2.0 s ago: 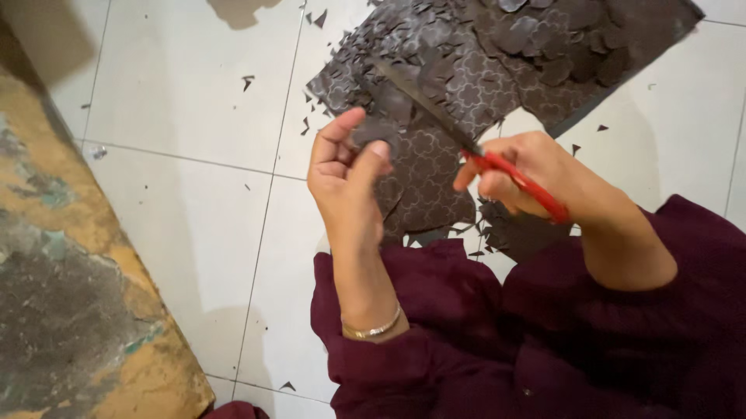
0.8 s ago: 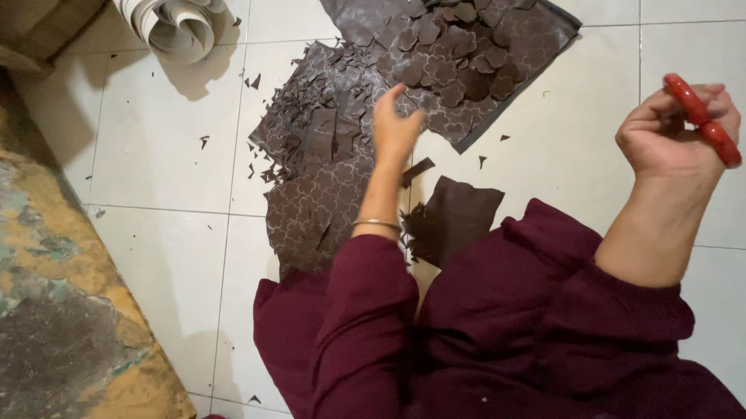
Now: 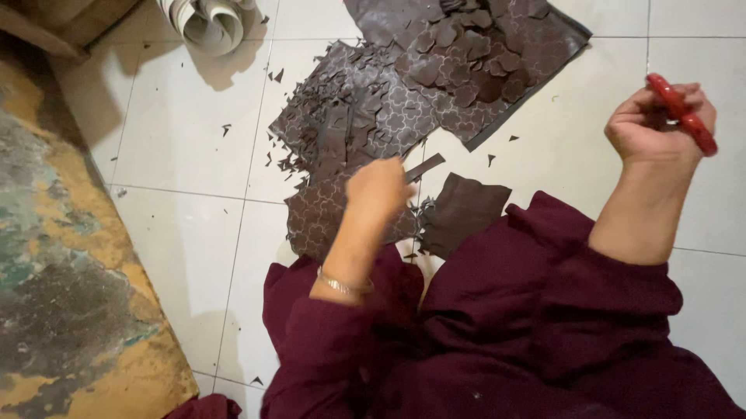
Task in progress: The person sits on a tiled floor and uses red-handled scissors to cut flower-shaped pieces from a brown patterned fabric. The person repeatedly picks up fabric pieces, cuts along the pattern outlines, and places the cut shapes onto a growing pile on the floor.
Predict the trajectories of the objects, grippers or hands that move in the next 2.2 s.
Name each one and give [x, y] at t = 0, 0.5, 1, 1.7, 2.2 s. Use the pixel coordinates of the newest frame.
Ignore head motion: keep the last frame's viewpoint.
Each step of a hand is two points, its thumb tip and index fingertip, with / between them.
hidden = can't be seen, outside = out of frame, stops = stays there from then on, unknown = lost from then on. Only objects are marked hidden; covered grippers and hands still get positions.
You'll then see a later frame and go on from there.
red-handled scissors: [675, 111] [670, 104] [666, 101] [655, 85] [553, 89]
left hand: [413, 189]/[397, 178] [706, 304]/[697, 291] [690, 307]/[690, 298] [380, 227]/[353, 188] [466, 206]/[454, 166]
right hand: [696, 79]/[692, 88] [687, 73]/[688, 83] [683, 73]/[687, 84] [681, 56]/[682, 75] [529, 84]/[556, 102]

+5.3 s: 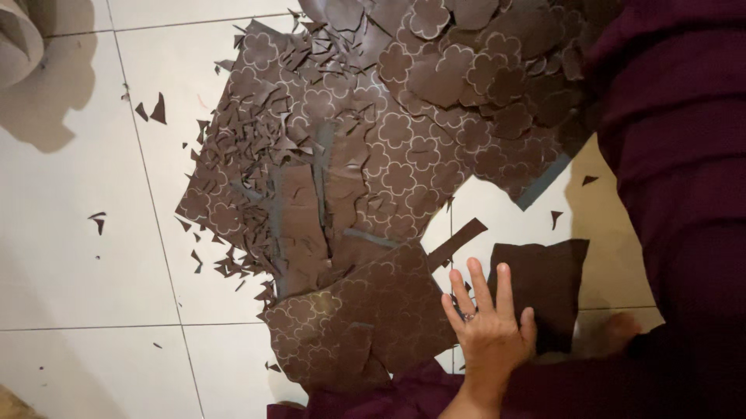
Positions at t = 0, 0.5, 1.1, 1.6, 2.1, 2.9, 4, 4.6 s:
red-handled scissors: hidden hidden [664, 119] [670, 177] outside [516, 260] [606, 308] [511, 361]
brown flower-patterned fabric sheet: [359, 320] [359, 320] [359, 320] [359, 320] [373, 312] [383, 269] [390, 182] [391, 250]
left hand: [527, 307]/[501, 266] [528, 304]/[503, 262] [536, 305]/[511, 256] [544, 306]/[514, 261] [400, 340]/[395, 320] [341, 304]/[341, 298] [296, 385]/[301, 314] [362, 339]/[367, 320]

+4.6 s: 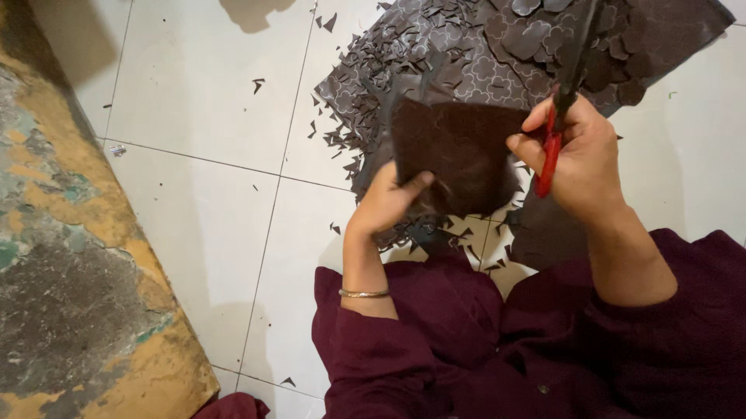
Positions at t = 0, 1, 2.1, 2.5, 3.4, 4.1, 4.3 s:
red-handled scissors: [562, 105] [502, 134] [468, 165] [475, 157] [533, 114] [633, 72] [598, 84]
brown flower-patterned fabric sheet: [457, 154] [353, 99] [353, 96] [357, 102] [398, 119] [503, 118] [471, 132]
left hand: [434, 179]/[438, 174] [353, 136]/[343, 125] [372, 136]/[362, 124] [356, 137]/[347, 115] [410, 160]/[397, 122] [386, 156]/[426, 141] [435, 177]/[431, 144]
right hand: [516, 142]/[530, 129] [497, 155]/[485, 164] [469, 183]/[464, 193] [483, 172]/[470, 193] [500, 149]/[497, 149] [563, 124]/[581, 114] [541, 115]/[556, 102]

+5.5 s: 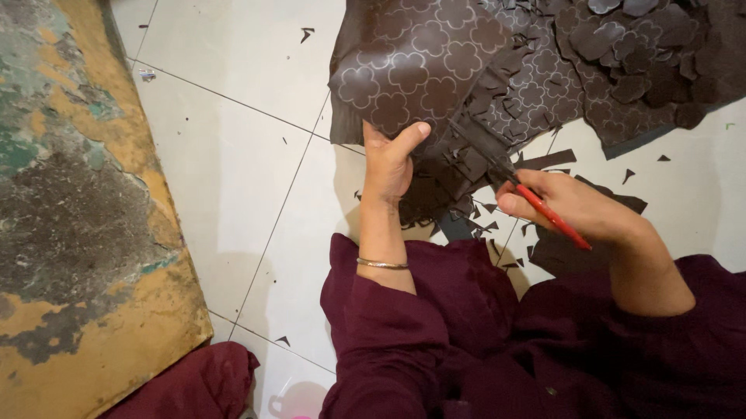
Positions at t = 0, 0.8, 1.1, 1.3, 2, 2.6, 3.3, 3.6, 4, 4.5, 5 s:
red-handled scissors: [511, 177] [496, 176] [494, 173] [496, 177] [608, 345] outside [555, 197] [519, 178] [522, 195] [520, 204] [523, 204]
brown flower-patterned fabric sheet: [420, 64] [433, 64] [428, 66] [435, 76] [577, 242] outside [524, 51] [467, 74] [482, 83] [492, 91] [484, 90]
left hand: [425, 129]/[394, 86] [445, 133]/[422, 88] [445, 132]/[422, 86] [442, 137]/[419, 91] [576, 324]/[572, 240] outside/[723, 377] [504, 155]/[502, 70] [471, 142]/[459, 79] [477, 151]/[459, 99] [481, 163]/[463, 105] [483, 165]/[460, 110]
right hand: [494, 202]/[512, 207] [488, 199]/[492, 202] [486, 194]/[499, 202] [485, 196]/[501, 209] [612, 380]/[578, 369] outside [550, 224]/[524, 237] [515, 198]/[497, 214] [531, 214]/[499, 221] [524, 235]/[499, 233] [536, 231]/[507, 233]

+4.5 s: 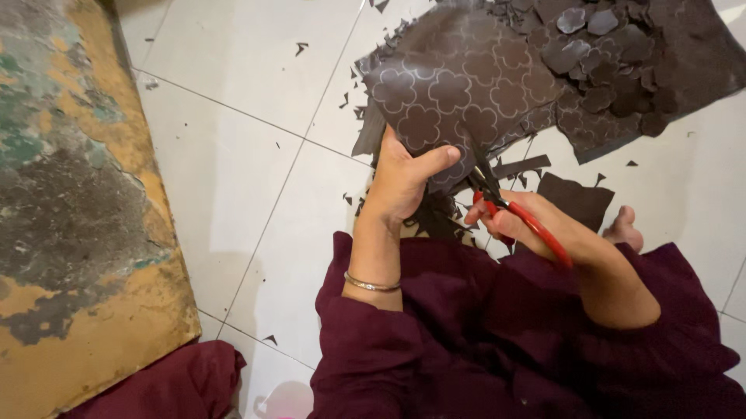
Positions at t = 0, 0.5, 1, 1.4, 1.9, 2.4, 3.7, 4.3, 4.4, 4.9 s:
red-handled scissors: [491, 193] [494, 194] [496, 196] [500, 198] [509, 199] [507, 197] [509, 201] [511, 201] [512, 199] [521, 199]
brown flower-patterned fabric sheet: [460, 87] [453, 86] [446, 91] [447, 92] [450, 96] [467, 100] [482, 107] [491, 106] [491, 107] [498, 108]
left hand: [453, 153]/[436, 101] [454, 155]/[433, 105] [454, 154]/[433, 110] [456, 157]/[435, 113] [456, 160]/[438, 114] [471, 170]/[454, 120] [478, 182]/[463, 130] [482, 183]/[467, 128] [484, 184]/[469, 125] [483, 191]/[470, 126]
right hand: [494, 220]/[474, 223] [503, 216]/[482, 224] [515, 221]/[479, 227] [520, 223]/[506, 234] [528, 227]/[521, 234] [525, 220]/[499, 218] [533, 220]/[500, 209] [534, 221]/[505, 210] [534, 221]/[501, 201] [538, 217]/[515, 230]

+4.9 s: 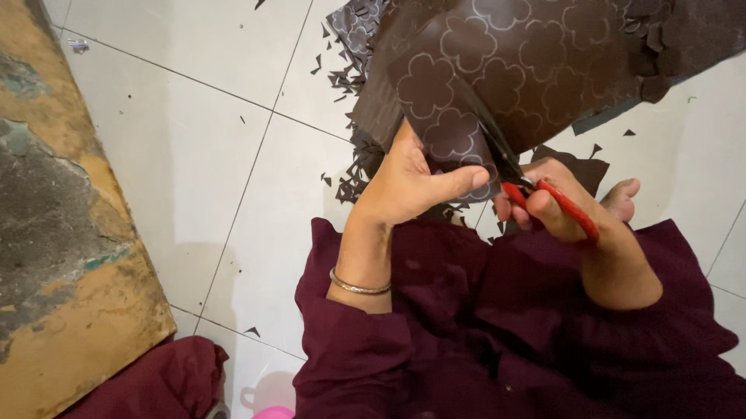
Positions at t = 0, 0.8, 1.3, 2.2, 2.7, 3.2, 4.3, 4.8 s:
brown flower-patterned fabric sheet: [499, 76] [517, 73] [507, 52] [505, 59] [517, 62] [519, 60] [552, 88] [558, 87]
left hand: [479, 175]/[464, 97] [492, 182]/[479, 106] [453, 137]/[450, 69] [469, 118]/[435, 47] [474, 126]/[436, 46] [471, 131]/[429, 44] [478, 157]/[461, 64] [475, 166]/[467, 73]
right hand: [540, 204]/[510, 212] [547, 201]/[484, 214] [521, 199]/[512, 211] [520, 196]/[487, 210] [524, 197]/[497, 210] [541, 193]/[507, 210] [572, 205]/[511, 200] [580, 214]/[509, 205]

